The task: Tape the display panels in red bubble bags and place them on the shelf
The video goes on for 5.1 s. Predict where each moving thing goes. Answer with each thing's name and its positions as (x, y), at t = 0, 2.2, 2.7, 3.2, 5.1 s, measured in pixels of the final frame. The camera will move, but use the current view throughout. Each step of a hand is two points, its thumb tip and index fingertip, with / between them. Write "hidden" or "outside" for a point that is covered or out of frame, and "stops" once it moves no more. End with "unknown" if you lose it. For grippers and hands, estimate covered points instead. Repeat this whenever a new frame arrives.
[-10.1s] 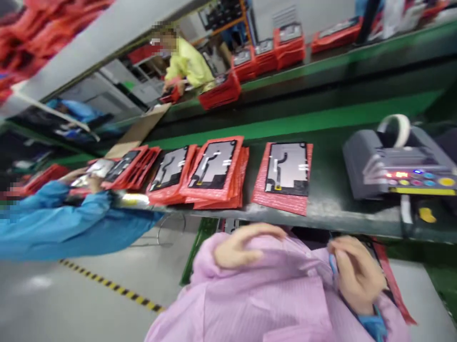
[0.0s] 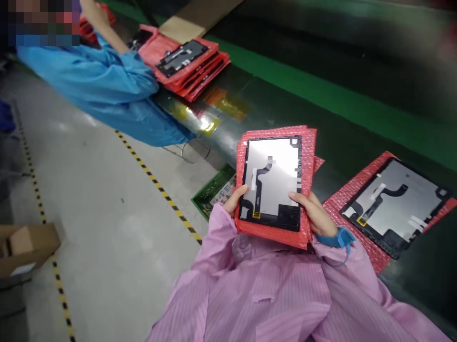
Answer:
stack of display panels in red bubble bags: (275, 186) hidden hidden (225, 208) hidden

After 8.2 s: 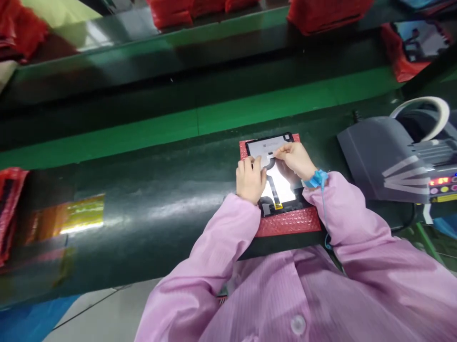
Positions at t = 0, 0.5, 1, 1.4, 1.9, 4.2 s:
display panel on a red bubble bag: (277, 181) (277, 181) (277, 181) (278, 177) (277, 180) (197, 206)
small stack of display panels in red bubble bags: (418, 46) (418, 46) (418, 46) (418, 46) (418, 46) (328, 75)
left hand: (263, 168)/(260, 157) (264, 170)/(265, 158) (264, 172)/(268, 159) (255, 171)/(250, 158) (254, 177)/(250, 172) (325, 75)/(323, 74)
right hand: (273, 153)/(276, 157) (276, 154)/(275, 158) (276, 155)/(274, 159) (299, 149)/(303, 141) (298, 167)/(299, 167) (298, 143)/(291, 145)

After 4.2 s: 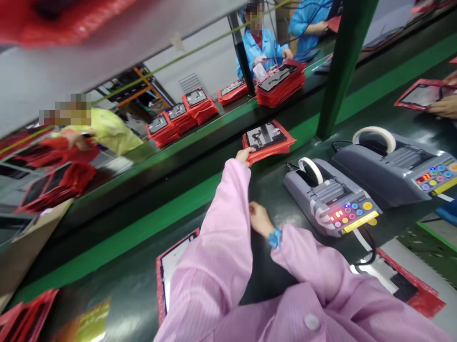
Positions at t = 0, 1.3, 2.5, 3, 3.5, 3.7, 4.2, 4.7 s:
small stack of display panels in red bubble bags: (266, 141) (245, 237) stops
strip of white tape: (362, 240) (358, 238) (233, 240) (230, 244) hidden hidden hidden hidden
strip of white tape: hidden hidden hidden hidden (435, 196) outside (236, 221) (236, 221)
left hand: (255, 149)/(254, 149) (232, 275)/(233, 257) (238, 266)/(235, 248) (237, 260)/(232, 246) (246, 255)/(238, 237) (248, 255)/(237, 236) (249, 242)/(237, 226) (250, 241)/(239, 224)
right hand: (249, 203)/(247, 204) (371, 249)/(369, 256) unknown

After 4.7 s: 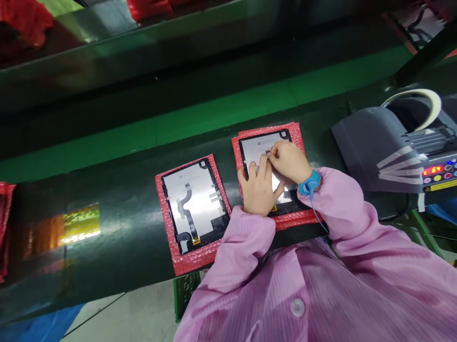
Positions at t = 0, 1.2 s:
left hand: (282, 180)/(270, 160) (254, 172)/(245, 165)
right hand: (271, 153)/(272, 157) (291, 155)/(296, 143)

